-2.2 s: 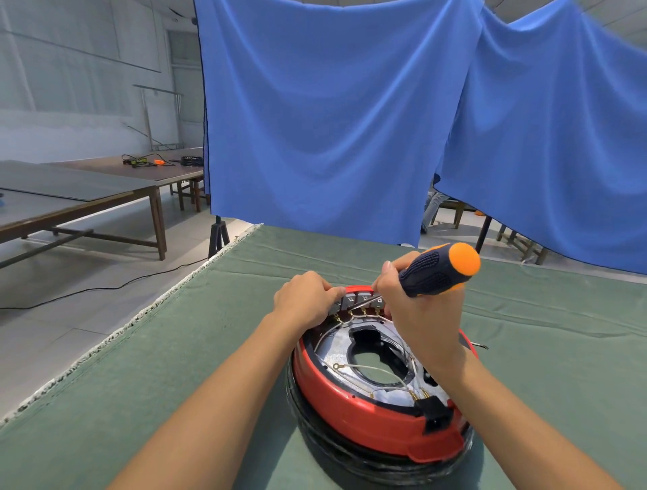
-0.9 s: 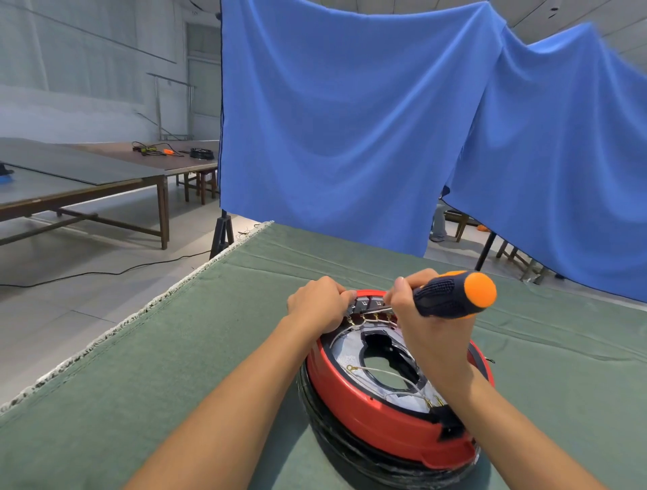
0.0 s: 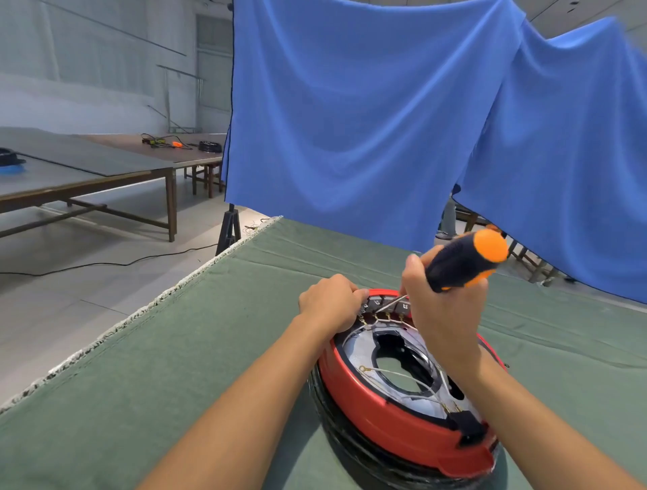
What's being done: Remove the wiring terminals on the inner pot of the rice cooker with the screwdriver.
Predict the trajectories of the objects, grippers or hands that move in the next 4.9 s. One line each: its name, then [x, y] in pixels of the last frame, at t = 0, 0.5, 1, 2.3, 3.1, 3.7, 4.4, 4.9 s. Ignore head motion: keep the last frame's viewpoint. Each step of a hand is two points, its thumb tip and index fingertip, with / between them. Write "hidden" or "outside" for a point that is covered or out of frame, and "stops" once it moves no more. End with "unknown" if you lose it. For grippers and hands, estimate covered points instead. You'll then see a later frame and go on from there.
black and orange screwdriver: [448, 270] [452, 309] [367, 214] [388, 208] [483, 214] [550, 279] [545, 292] [544, 291]
red and black rice cooker body: [402, 390] [407, 391] [401, 389] [404, 389] [413, 389] [388, 378] stops
left hand: [365, 286]/[355, 308] [365, 287]/[357, 307] [361, 287]/[348, 309] [364, 289]/[344, 313] [369, 291]/[358, 314] [374, 288]/[370, 294] [379, 276]/[367, 294] [380, 275]/[371, 292]
right hand: [409, 255]/[415, 284] [408, 292]/[405, 312] [348, 231]/[374, 248] [364, 224]/[389, 237] [445, 229]/[444, 254] [517, 265]/[503, 287] [514, 276]/[495, 288] [512, 275]/[493, 286]

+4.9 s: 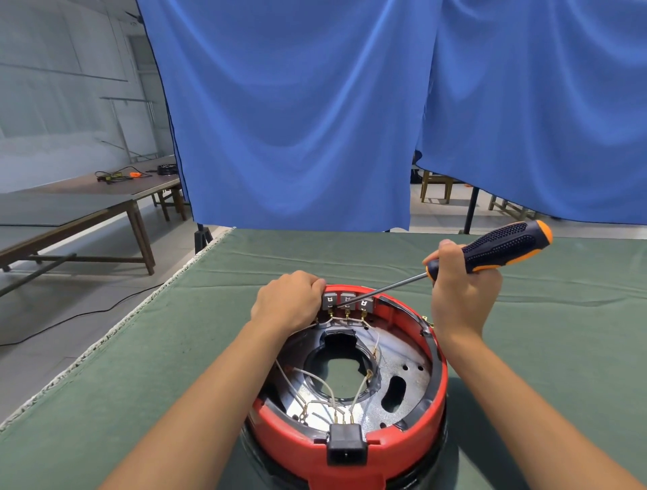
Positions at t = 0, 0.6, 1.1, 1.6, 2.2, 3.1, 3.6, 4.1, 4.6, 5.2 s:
black and orange screwdriver: [477, 256] [439, 206] [417, 184] [464, 230] [434, 195] [479, 226] [482, 261] [459, 255] [435, 194] [433, 189]
right hand: [442, 245]/[426, 261] [407, 210]/[413, 233] [393, 192]/[404, 208] [427, 226]/[421, 248] [407, 198]/[414, 218] [443, 217]/[436, 240] [445, 249]/[431, 270] [423, 248]/[419, 273] [404, 200]/[411, 222] [405, 196]/[407, 215]

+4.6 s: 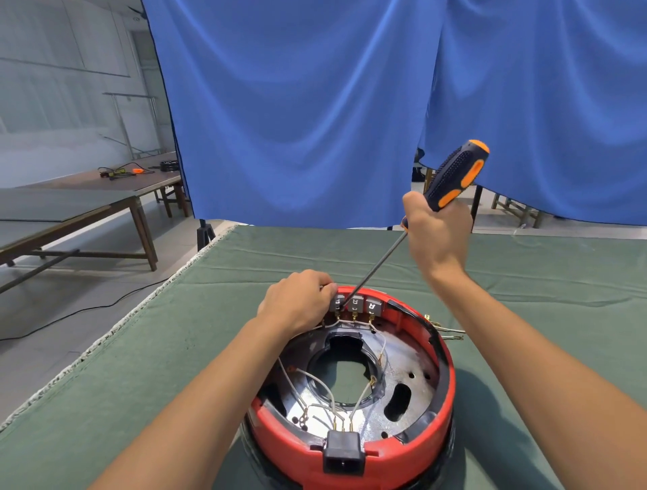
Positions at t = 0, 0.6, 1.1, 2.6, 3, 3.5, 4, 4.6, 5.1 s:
black and orange screwdriver: [442, 192] [439, 187] [461, 219] [434, 196] [477, 208] [515, 249] [517, 255] [480, 236] [493, 277]
left hand: [332, 280]/[331, 297] [334, 278]/[333, 295] [332, 279]/[332, 296] [333, 278]/[333, 290] [343, 282]/[348, 283] [340, 289]/[334, 297] [344, 282]/[344, 292] stops
right hand: [410, 197]/[417, 220] [411, 194]/[412, 213] [426, 220]/[429, 243] [405, 204]/[407, 217] [442, 207]/[442, 230] [482, 239]/[466, 257] [481, 243]/[462, 261] [445, 232]/[440, 259] [450, 261]/[443, 282]

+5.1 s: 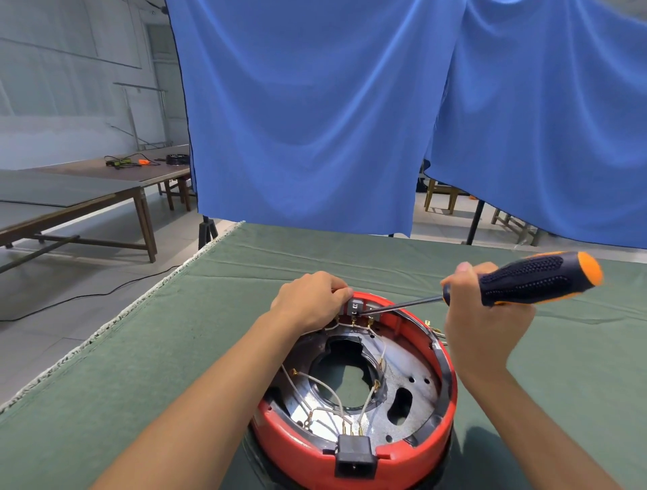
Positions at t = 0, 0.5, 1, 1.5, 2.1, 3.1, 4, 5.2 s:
black and orange screwdriver: [497, 286] [475, 212] [490, 218] [485, 243] [469, 205] [472, 206] [527, 260] [483, 215]
left hand: [349, 284]/[349, 294] [348, 284]/[351, 289] [349, 285]/[351, 292] [348, 284]/[348, 294] [348, 284]/[351, 291] [348, 283]/[349, 293] [345, 290]/[357, 285] [361, 289]/[366, 286]
right hand: [458, 268]/[448, 288] [443, 213]/[451, 237] [457, 217]/[452, 237] [448, 238]/[443, 263] [438, 211]/[440, 229] [437, 212]/[438, 233] [492, 247]/[475, 268] [450, 220]/[456, 242]

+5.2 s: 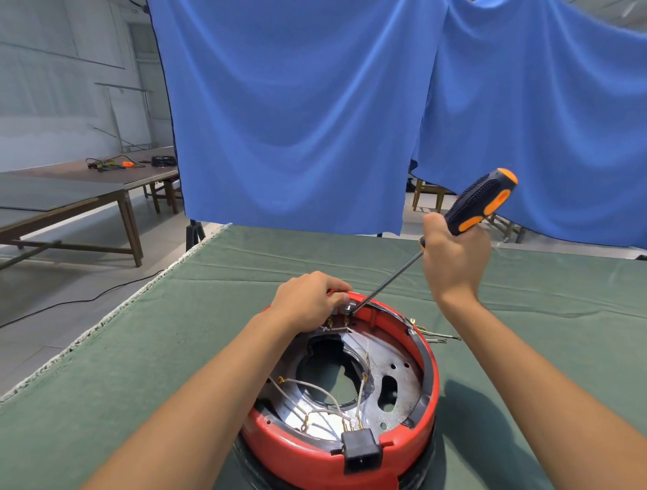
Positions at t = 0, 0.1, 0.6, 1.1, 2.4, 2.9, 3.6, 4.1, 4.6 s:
black and orange screwdriver: [462, 215] [465, 216] [486, 239] [473, 241] [426, 214] [403, 189] [434, 230] [404, 190] [437, 232]
left hand: [348, 289]/[352, 286] [347, 289]/[354, 287] [316, 282]/[332, 277] [307, 290]/[307, 301] [312, 288]/[313, 300] stops
right hand: [431, 220]/[437, 241] [434, 219]/[439, 239] [451, 236]/[448, 259] [439, 233]/[429, 253] [394, 217]/[402, 238] [379, 197]/[385, 215] [396, 234]/[397, 253] [379, 200]/[392, 215] [402, 230]/[401, 250]

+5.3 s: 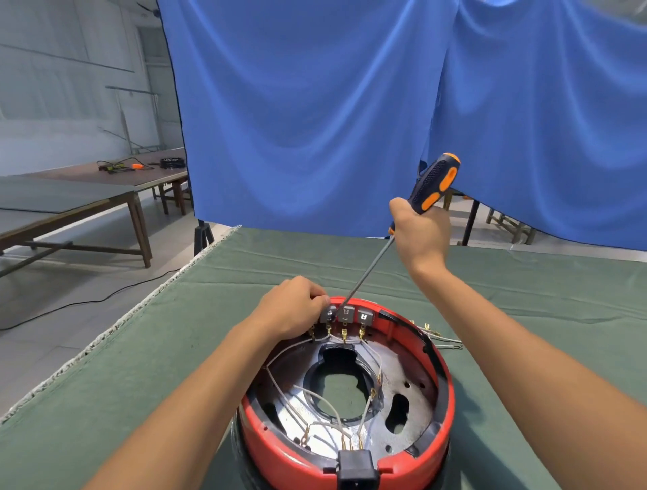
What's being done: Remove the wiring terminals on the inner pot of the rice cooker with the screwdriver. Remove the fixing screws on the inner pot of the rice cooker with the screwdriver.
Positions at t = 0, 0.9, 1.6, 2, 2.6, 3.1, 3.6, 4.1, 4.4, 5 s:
black and orange screwdriver: [425, 194] [489, 252] [491, 274] [502, 270] [509, 261] [455, 271] [457, 274] [463, 319] [418, 319] [438, 330]
red and black rice cooker body: [345, 399] [349, 402] [344, 407] [332, 384] [315, 351] [316, 329] [319, 337] [320, 340] [319, 342] [324, 333]
left hand: [326, 294]/[322, 311] [325, 296]/[327, 300] [286, 335]/[293, 335] [270, 320]/[274, 309] [330, 322]/[335, 337] [313, 302]/[313, 307] [322, 320]/[335, 323] [270, 327]/[253, 299] [265, 318]/[274, 318] [293, 309]/[293, 330]
right hand: [396, 206]/[405, 224] [453, 247]/[444, 263] [456, 266]/[443, 284] [465, 261]/[453, 280] [472, 251]/[466, 269] [424, 263]/[425, 279] [482, 290]/[430, 275] [459, 328]/[436, 296] [435, 331]/[425, 312] [429, 338]/[443, 332]

